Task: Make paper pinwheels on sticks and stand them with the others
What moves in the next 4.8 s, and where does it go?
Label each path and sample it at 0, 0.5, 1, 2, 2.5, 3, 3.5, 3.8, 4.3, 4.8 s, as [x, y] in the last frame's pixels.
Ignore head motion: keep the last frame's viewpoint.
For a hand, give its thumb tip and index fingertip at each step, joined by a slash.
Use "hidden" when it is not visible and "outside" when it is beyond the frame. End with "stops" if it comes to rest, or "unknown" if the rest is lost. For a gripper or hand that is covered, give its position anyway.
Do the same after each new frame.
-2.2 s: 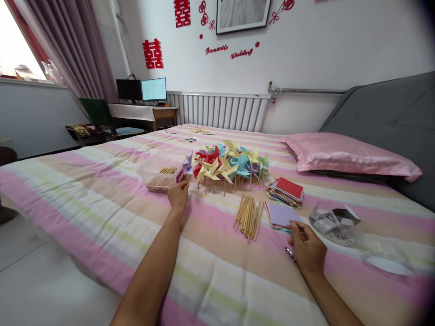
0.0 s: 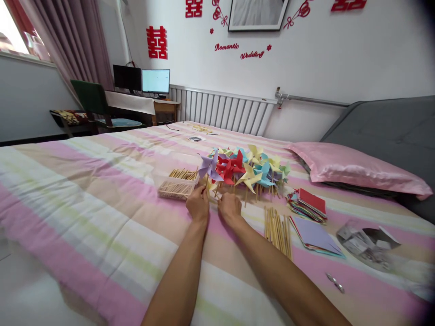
yellow paper pinwheel on a stick: [213, 188] [237, 179] [235, 179] [231, 179] [231, 179] [236, 176] stops
left hand: [205, 189]/[205, 186] [208, 191]/[209, 187] [209, 194]/[210, 192] [206, 187]/[207, 185] [207, 185]/[207, 184] [205, 198]/[203, 194] [213, 229]/[210, 220] [218, 259]/[212, 241] [217, 261]/[210, 242] [213, 260]/[210, 246]

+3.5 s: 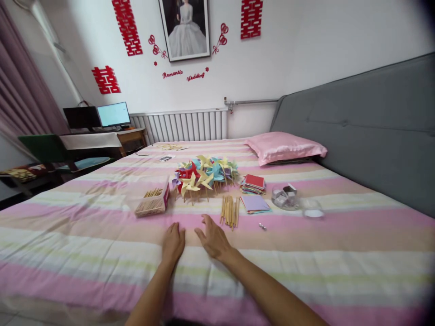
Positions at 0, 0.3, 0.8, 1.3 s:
left hand: [181, 228]/[180, 223] [184, 245]/[182, 236] [183, 246]/[180, 237] [180, 246]/[179, 239]
right hand: [198, 229]/[201, 215] [283, 216]/[287, 209] [313, 232]/[316, 229] [314, 231]/[316, 229]

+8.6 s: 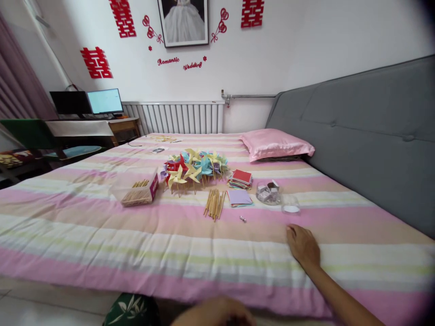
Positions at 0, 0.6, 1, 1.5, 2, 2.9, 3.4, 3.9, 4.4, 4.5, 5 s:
purple square paper sheet: [239, 197] [239, 197] [239, 197] [238, 195] [240, 194] [242, 181] [238, 179] [233, 183] [230, 191] [231, 192] [233, 202]
left hand: [249, 310]/[257, 304] [221, 181]/[220, 181] [220, 185]/[219, 186] [222, 188]/[222, 189] [224, 189]/[223, 190] [225, 186]/[225, 191] [227, 182]/[232, 192] [225, 181]/[226, 185] [227, 185]/[227, 187] [227, 185]/[228, 187] [233, 192]/[234, 193]
right hand: [290, 229]/[288, 227] [242, 191]/[246, 188] [238, 195]/[245, 190] [240, 199]/[239, 189] [245, 200]/[240, 195] [249, 180]/[247, 179] [246, 177]/[247, 178] [241, 180]/[241, 181] [238, 184]/[236, 184] [239, 183]/[236, 183] [238, 193]/[234, 194]

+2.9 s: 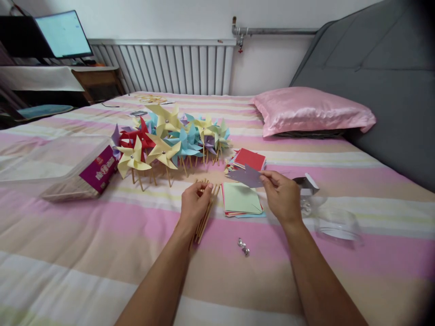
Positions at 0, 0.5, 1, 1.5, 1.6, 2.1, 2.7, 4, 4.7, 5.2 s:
purple square paper sheet: [246, 177] [241, 174] [229, 182] [222, 198] [222, 199] [223, 229] [223, 180] [223, 208] [224, 207] [227, 207]
left hand: [213, 185]/[213, 191] [215, 182]/[225, 200] [212, 180]/[216, 183] [215, 186]/[218, 186] [216, 187]/[218, 187] [226, 205]/[229, 205] [191, 175]/[217, 176] [222, 197]/[225, 198] [224, 196]/[230, 199] [226, 207]/[230, 202]
right hand: [262, 176]/[257, 174] [258, 173]/[259, 173] [246, 179]/[246, 178] [239, 189]/[234, 184] [242, 187]/[236, 181] [237, 214]/[228, 215] [237, 189]/[232, 185] [236, 221]/[231, 218] [230, 210]/[234, 215] [233, 207]/[236, 213]

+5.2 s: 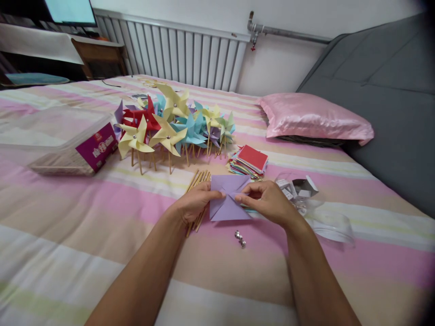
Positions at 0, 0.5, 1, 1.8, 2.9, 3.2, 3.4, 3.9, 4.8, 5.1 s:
purple square paper sheet: [229, 197] [230, 195] [231, 199] [241, 182] [235, 188] [235, 180] [235, 177] [236, 179] [229, 195] [228, 196]
left hand: [230, 197]/[233, 192] [229, 193]/[232, 187] [230, 195]/[234, 192] [229, 190]/[230, 187] [224, 181]/[221, 163] [225, 178]/[224, 170] [229, 181]/[228, 177] [202, 157]/[221, 176] [229, 187]/[231, 189] [230, 189]/[231, 191]
right hand: [236, 197]/[238, 204] [243, 193]/[245, 189] [243, 189]/[244, 168] [255, 174]/[262, 163] [255, 178]/[258, 158] [240, 188]/[240, 166] [243, 185]/[238, 175] [248, 190]/[243, 186] [238, 203]/[239, 208] [237, 201]/[242, 207]

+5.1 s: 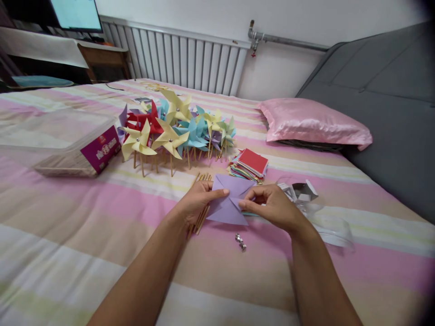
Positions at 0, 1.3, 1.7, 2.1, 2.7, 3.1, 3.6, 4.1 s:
purple square paper sheet: [230, 199] [230, 201] [228, 190] [231, 190] [233, 194] [234, 194] [231, 194] [218, 184]
left hand: [231, 192]/[233, 195] [236, 202]/[235, 195] [231, 189]/[228, 179] [234, 190]/[232, 182] [233, 192]/[234, 189] [234, 191]/[234, 189] [233, 192]/[232, 183] [218, 181]/[214, 176]
right hand: [239, 204]/[243, 210] [239, 203]/[245, 207] [235, 189]/[245, 170] [236, 189]/[239, 173] [238, 192]/[240, 176] [239, 191]/[240, 176] [235, 192]/[237, 176] [244, 185]/[243, 175]

